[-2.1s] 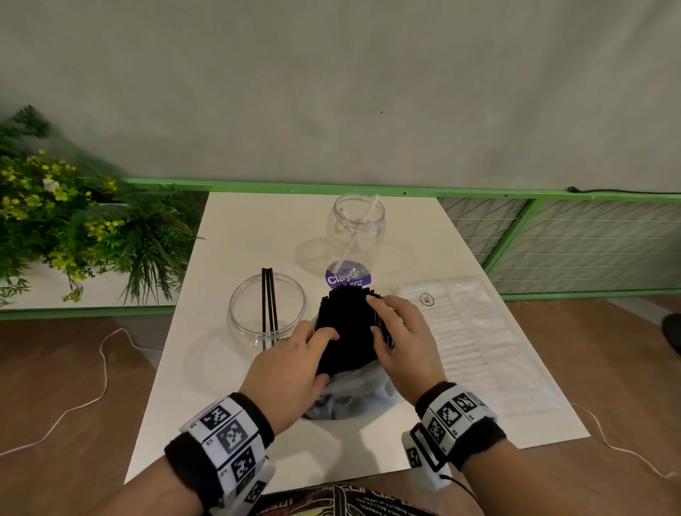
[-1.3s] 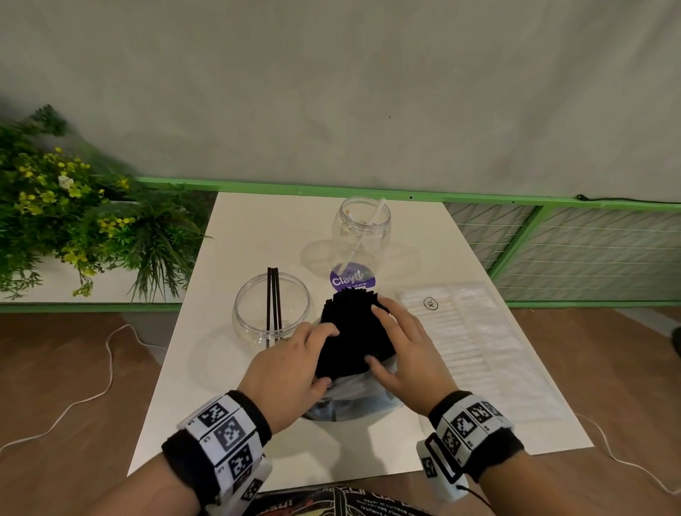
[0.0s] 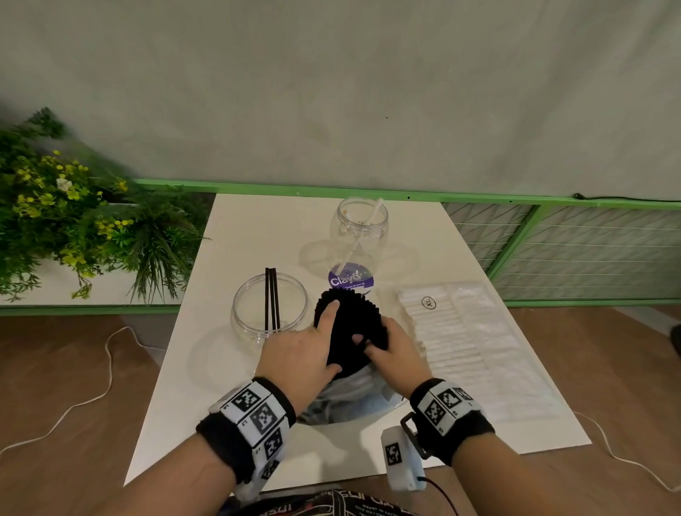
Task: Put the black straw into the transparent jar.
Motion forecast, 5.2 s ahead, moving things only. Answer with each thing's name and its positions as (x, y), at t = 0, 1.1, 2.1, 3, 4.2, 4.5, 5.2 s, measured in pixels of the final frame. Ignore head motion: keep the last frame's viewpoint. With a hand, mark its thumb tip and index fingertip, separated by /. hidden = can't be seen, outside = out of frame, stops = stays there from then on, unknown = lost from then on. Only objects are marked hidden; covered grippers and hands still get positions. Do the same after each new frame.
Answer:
plastic bag of black straws: (348, 356) (350, 347) (350, 342) (354, 348) (353, 344) (354, 346) (354, 352)
left hand: (346, 354)/(337, 288) (323, 401)/(342, 345) (329, 384)/(320, 382) (318, 380)/(316, 379) (310, 368)/(317, 364) (307, 381)/(305, 376) (331, 391)/(317, 358)
right hand: (357, 339)/(367, 314) (350, 399)/(348, 389) (341, 381)/(347, 366) (404, 320)/(395, 299) (357, 395)/(359, 385) (360, 396)/(360, 389) (343, 411)/(341, 403)

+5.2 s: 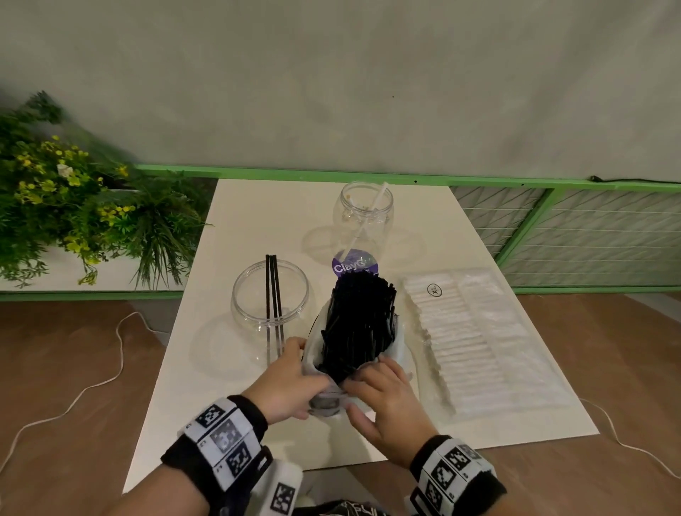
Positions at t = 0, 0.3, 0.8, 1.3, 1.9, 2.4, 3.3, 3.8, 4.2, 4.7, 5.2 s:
plastic bag of black straws: (355, 340) (354, 339) (361, 335) (362, 344) (364, 341) (359, 338) (354, 342) (357, 352) (366, 352) (370, 326) (379, 340)
left hand: (332, 380)/(318, 346) (327, 388)/(322, 350) (335, 381)/(336, 351) (327, 385)/(335, 355) (342, 389)/(338, 362) (336, 385)/(332, 377) (321, 391)/(338, 368) (316, 386)/(334, 379) (334, 393)/(339, 387) (350, 367)/(353, 363) (323, 344)/(338, 317)
right hand: (343, 400)/(342, 391) (352, 380)/(351, 356) (339, 378)/(349, 356) (381, 337)/(390, 300) (360, 396)/(362, 388) (366, 396)/(367, 399) (357, 377)/(351, 358) (372, 340)/(376, 327) (389, 327)/(406, 287) (382, 345)/(398, 302) (400, 342)/(414, 327)

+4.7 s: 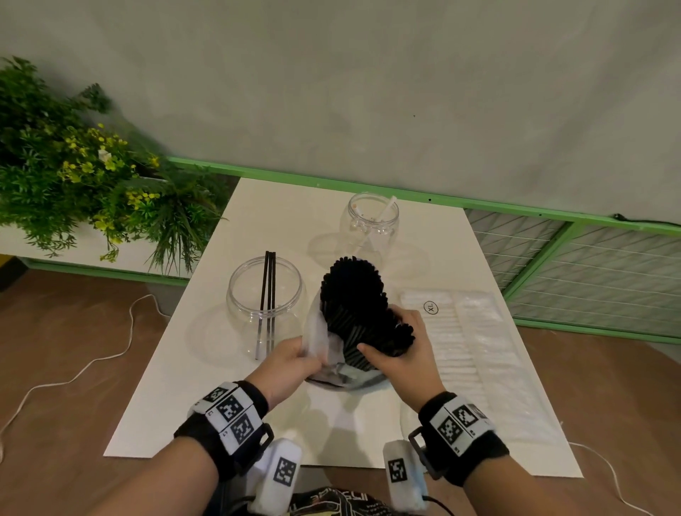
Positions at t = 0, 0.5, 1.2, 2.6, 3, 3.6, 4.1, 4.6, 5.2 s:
plastic bag of black straws: (351, 330) (361, 346) (367, 347) (323, 381) (211, 387) (135, 349) (148, 346) (162, 347) (164, 346)
bunch of black straws: hidden hidden hidden hidden hidden hidden (175, 298) (162, 260) (165, 280)
left hand: (327, 366)/(331, 363) (305, 341)/(324, 318) (326, 364)/(323, 360) (297, 403)/(298, 383) (197, 415)/(183, 400) (125, 380)/(110, 354) (144, 364)/(130, 342) (145, 354)/(138, 347) (147, 354)/(137, 350)
right hand: (359, 349)/(380, 310) (382, 351)/(397, 338) (379, 344)/(391, 331) (320, 401)/(329, 340) (206, 406)/(218, 353) (132, 369)/(153, 330) (131, 321)/(153, 309) (148, 230)/(136, 242) (141, 264)/(143, 267)

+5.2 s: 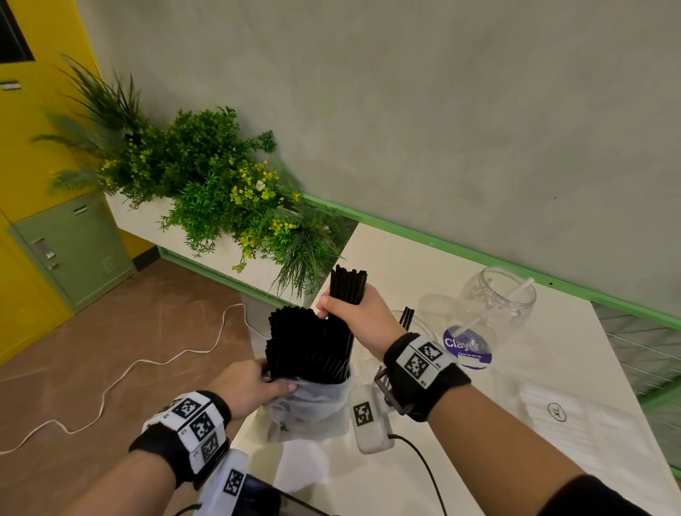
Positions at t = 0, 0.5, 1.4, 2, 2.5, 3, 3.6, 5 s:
plastic bag of black straws: (306, 375) (309, 373) (308, 379) (311, 384) (308, 387) (307, 389) (317, 391) (325, 392)
bunch of black straws: (343, 319) (432, 264) (393, 346) (393, 348) (399, 338) (399, 338) (399, 338) hidden
bunch of black straws: hidden hidden hidden hidden hidden (342, 361) (356, 349) (372, 326)
left hand: (295, 379)/(281, 371) (288, 388)/(286, 366) (281, 394)/(281, 375) (280, 398)/(280, 383) (282, 403)/(285, 388) (292, 409)/(286, 385) (298, 407)/(292, 373) (302, 405)/(298, 379)
right hand: (323, 299)/(322, 302) (428, 225)/(429, 224) (403, 307)/(405, 287) (396, 286)/(394, 265) (304, 391)/(326, 337) (310, 380)/(323, 364) (323, 359)/(343, 348) (371, 280)/(383, 249)

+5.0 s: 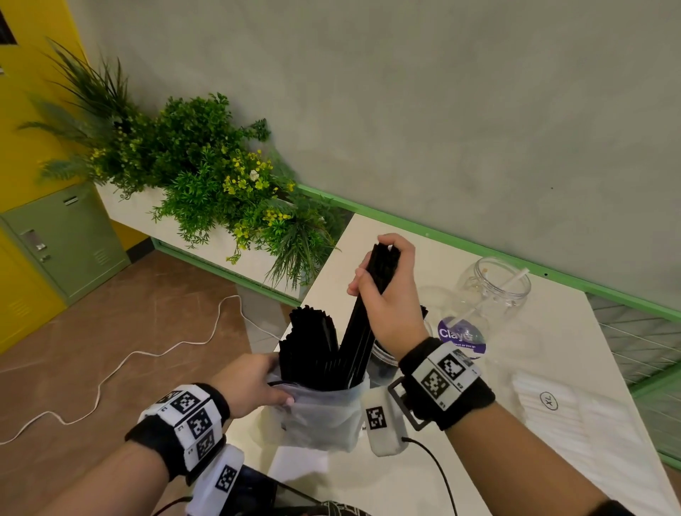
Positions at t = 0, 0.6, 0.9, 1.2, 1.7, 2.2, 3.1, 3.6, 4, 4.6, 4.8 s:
bunch of black straws: (364, 317) (386, 296) (397, 290) (407, 284) (442, 270) (421, 290) (390, 332) (389, 335) (395, 332) hidden hidden
left hand: (295, 396)/(291, 370) (294, 397)/(293, 370) (294, 396)/(296, 367) (294, 396)/(298, 365) (293, 395)/(294, 366) (293, 392)/(296, 362) (291, 393)/(292, 361) (291, 394)/(293, 363) (289, 393)/(291, 364) (284, 390)/(284, 390) (281, 386)/(285, 388)
right hand: (364, 270)/(375, 239) (394, 240)/(410, 208) (408, 235)/(428, 201) (414, 229)/(434, 192) (479, 214)/(513, 180) (439, 251)/(463, 222) (392, 323)/(394, 297) (380, 304)/(385, 302) (386, 293)/(395, 292) (355, 411)/(358, 404) (331, 397)/(334, 386)

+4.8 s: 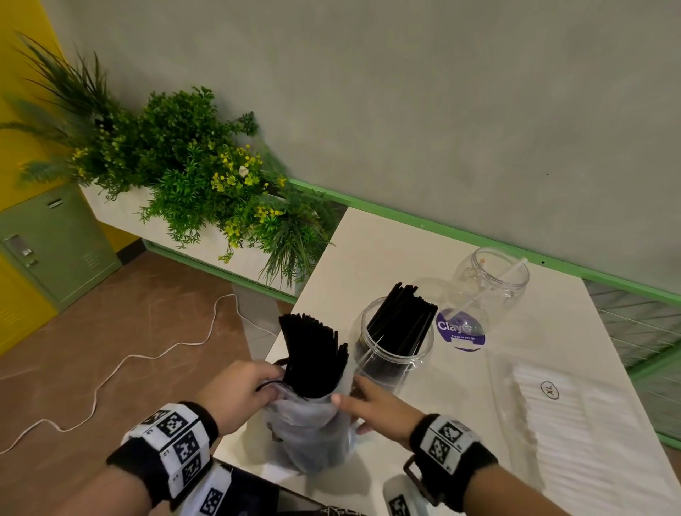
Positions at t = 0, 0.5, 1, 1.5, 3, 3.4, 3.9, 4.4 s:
plastic bag of black straws: (312, 395) (300, 379) (302, 381) (293, 396) (316, 392) (318, 395) (323, 397) (326, 399)
bunch of black straws: hidden hidden hidden (316, 384) (368, 336) (376, 329) (393, 304) (444, 279)
left hand: (276, 390)/(281, 391) (265, 391)/(266, 395) (266, 388)/(279, 378) (277, 419)/(267, 355) (306, 404)/(296, 349) (311, 406)/(297, 354) (307, 409)/(301, 355) (305, 405)/(309, 360)
right hand: (329, 400)/(332, 388) (340, 395)/(345, 393) (302, 400)/(328, 315) (290, 421)/(297, 359) (343, 312)/(359, 319) (373, 293)/(401, 256) (403, 256)/(422, 224) (464, 231)/(495, 199)

